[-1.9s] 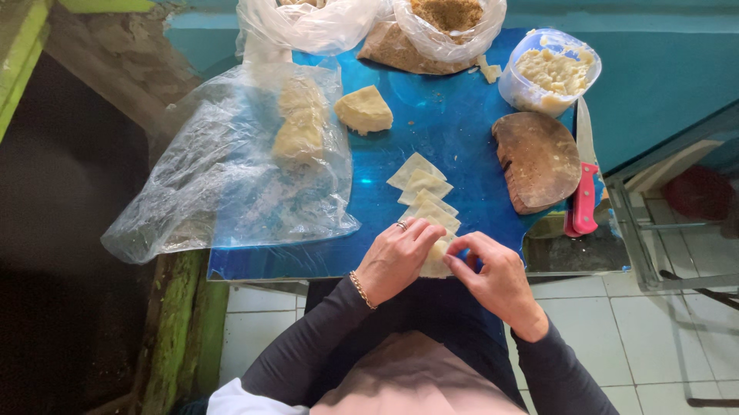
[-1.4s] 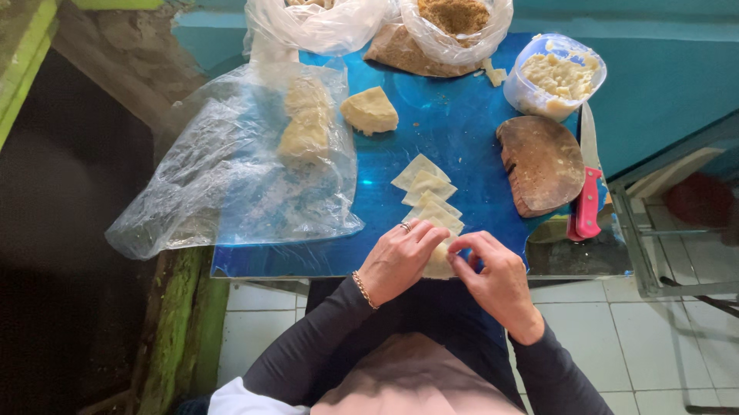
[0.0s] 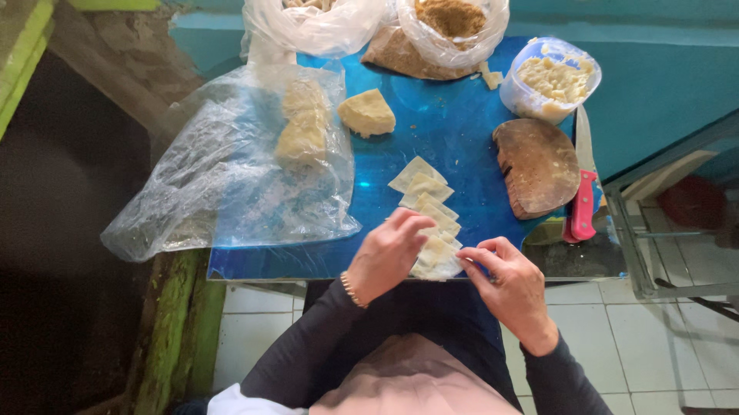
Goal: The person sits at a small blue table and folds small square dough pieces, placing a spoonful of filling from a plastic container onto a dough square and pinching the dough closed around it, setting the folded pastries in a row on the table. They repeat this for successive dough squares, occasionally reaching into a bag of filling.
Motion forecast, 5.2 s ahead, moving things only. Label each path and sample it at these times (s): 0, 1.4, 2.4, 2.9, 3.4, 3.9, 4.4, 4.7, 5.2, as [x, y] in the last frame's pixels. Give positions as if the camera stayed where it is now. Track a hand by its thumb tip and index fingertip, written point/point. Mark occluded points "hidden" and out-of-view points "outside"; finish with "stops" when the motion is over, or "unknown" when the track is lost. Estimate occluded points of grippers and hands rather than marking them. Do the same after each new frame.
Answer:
left hand: [423, 239]/[430, 223] [403, 246]/[404, 235] [423, 271]/[427, 252] stops
right hand: [463, 262]/[461, 249] [559, 113]/[569, 106] [482, 214]/[448, 205] [483, 228]/[430, 227] [472, 214]/[425, 205] [464, 201]/[421, 184] [494, 127]/[463, 115] [561, 111]/[564, 102] [577, 106]/[569, 93]

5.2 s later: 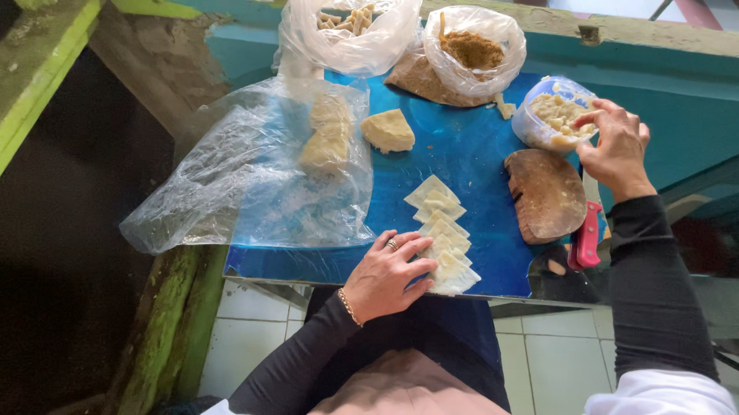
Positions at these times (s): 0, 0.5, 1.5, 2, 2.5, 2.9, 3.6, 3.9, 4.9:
left hand: [429, 284]/[432, 267] [427, 250]/[432, 228] [433, 248]/[435, 228] [414, 213]/[422, 198] [412, 213]/[419, 201] [410, 210]/[419, 199] [412, 217]/[421, 203] [412, 217]/[419, 204] [413, 225]/[420, 210]
right hand: [583, 143]/[575, 130] [479, 230]/[443, 207] [477, 197]/[434, 185] [473, 181]/[431, 171] [471, 185]/[430, 170] [470, 184]/[438, 170] [479, 195]/[448, 182] [463, 185]/[436, 171] [486, 45]/[488, 53]

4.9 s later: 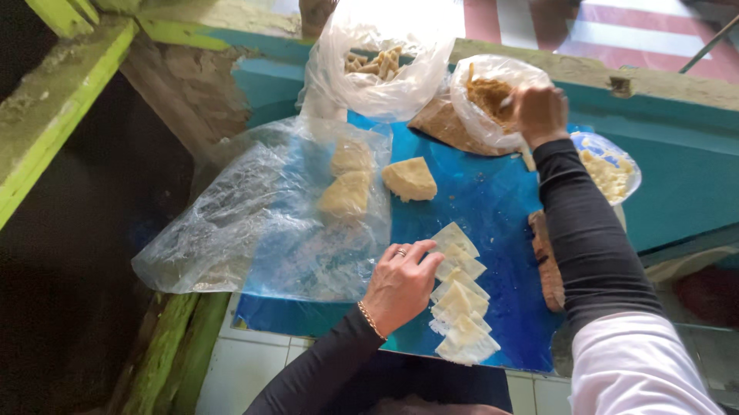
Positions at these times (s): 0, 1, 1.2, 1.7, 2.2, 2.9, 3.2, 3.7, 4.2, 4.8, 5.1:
small white plastic spoon: [509, 100] [512, 108] [522, 107] [530, 112] [532, 130] [480, 318] [479, 323] [479, 323] [482, 325] [501, 314] [548, 176]
left hand: [429, 273]/[437, 258] [427, 271]/[432, 261] [428, 272]/[433, 263] [424, 267]/[430, 258] [426, 257]/[432, 250] [449, 326]/[452, 306] [452, 342]/[459, 321] [448, 347]/[466, 335] [446, 351]/[457, 339] [430, 343]/[426, 334] [436, 349]/[428, 341]
right hand: [512, 89]/[514, 96] [526, 87]/[519, 102] [550, 93]/[538, 104] [555, 105]/[545, 113] [566, 131]/[555, 135] [506, 304]/[494, 308] [504, 311]/[492, 312] [503, 313]/[492, 312] [508, 314]/[496, 311] [534, 300]/[521, 304] [589, 184]/[570, 186]

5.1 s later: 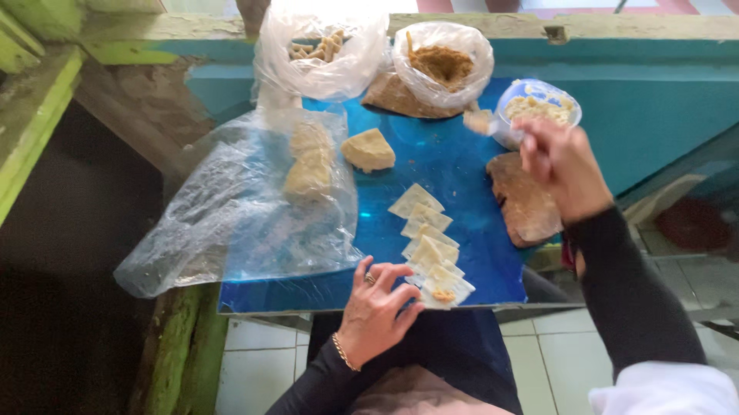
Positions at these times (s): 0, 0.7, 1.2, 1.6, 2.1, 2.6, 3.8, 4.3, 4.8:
small white plastic spoon: [494, 124] [450, 85] stops
left hand: [421, 307]/[413, 300] [422, 300]/[412, 299] [417, 297]/[410, 295] [417, 300]/[409, 293] [429, 291]/[426, 294] [440, 303]/[442, 295] [438, 294]/[438, 290] [435, 280]/[430, 280] [431, 278]/[428, 278]
right hand: [535, 126]/[520, 132] [486, 237]/[484, 237] [464, 287]/[471, 278] [459, 286]/[466, 274] [453, 288]/[463, 270] [453, 307]/[452, 283] [443, 281]/[448, 270] [445, 287]/[444, 278] [446, 274]/[448, 265]

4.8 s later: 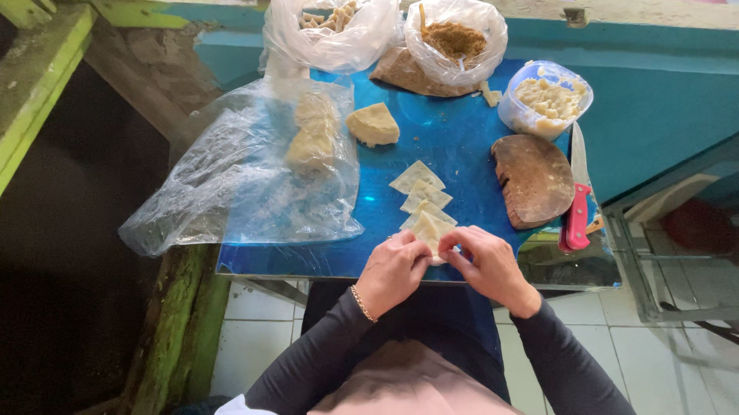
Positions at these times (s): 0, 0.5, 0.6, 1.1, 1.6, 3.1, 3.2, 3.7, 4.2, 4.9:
thin pale dough square: [436, 258] [434, 252] [434, 253] [439, 256] [440, 258] [428, 254] [429, 254] [429, 254] [426, 243] [465, 217]
left hand: [429, 258]/[425, 258] [431, 259]/[429, 256] [429, 255]/[426, 254] [429, 252]/[426, 250] [429, 251]/[425, 250] [430, 290]/[432, 261] [431, 290]/[433, 261] [434, 291]/[432, 264] [434, 292]/[432, 265] [430, 287]/[430, 265]
right hand: [443, 254]/[446, 246] [441, 259]/[442, 251] [441, 258]/[443, 250] [461, 284]/[436, 261] [469, 277]/[449, 262] [439, 257]/[439, 250] [438, 258]/[438, 251] [440, 256]/[437, 250] [439, 249]/[432, 240] [471, 211]/[460, 202]

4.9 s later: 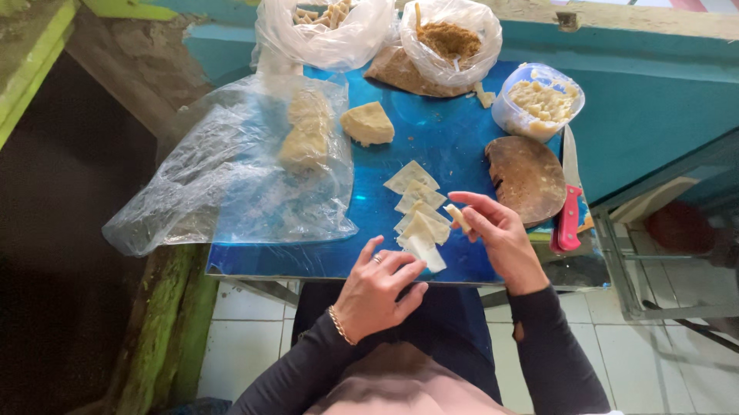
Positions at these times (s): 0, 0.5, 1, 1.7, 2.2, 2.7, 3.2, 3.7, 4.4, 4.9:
thin pale dough square: [458, 218] [455, 196] hidden hidden hidden hidden hidden hidden hidden hidden
thin pale dough square: [426, 254] [426, 254] [426, 254] [409, 262] [432, 264] [446, 292] [432, 249] [431, 243] stops
left hand: [423, 288]/[423, 266] [415, 289]/[413, 268] [408, 295]/[409, 275] [392, 295]/[395, 275] [405, 299]/[413, 279] [421, 279]/[433, 247] [417, 249]/[419, 235] [413, 252]/[414, 247] [406, 245]/[406, 239] [407, 244]/[410, 234]
right hand: [464, 212]/[453, 203] [469, 188]/[458, 173] [412, 39]/[412, 32] [421, 251]/[426, 245] [447, 255]/[449, 247] [453, 279]/[449, 269] [433, 235]/[435, 228] [432, 216]/[421, 204] [425, 206]/[425, 200] [451, 235]/[455, 232]

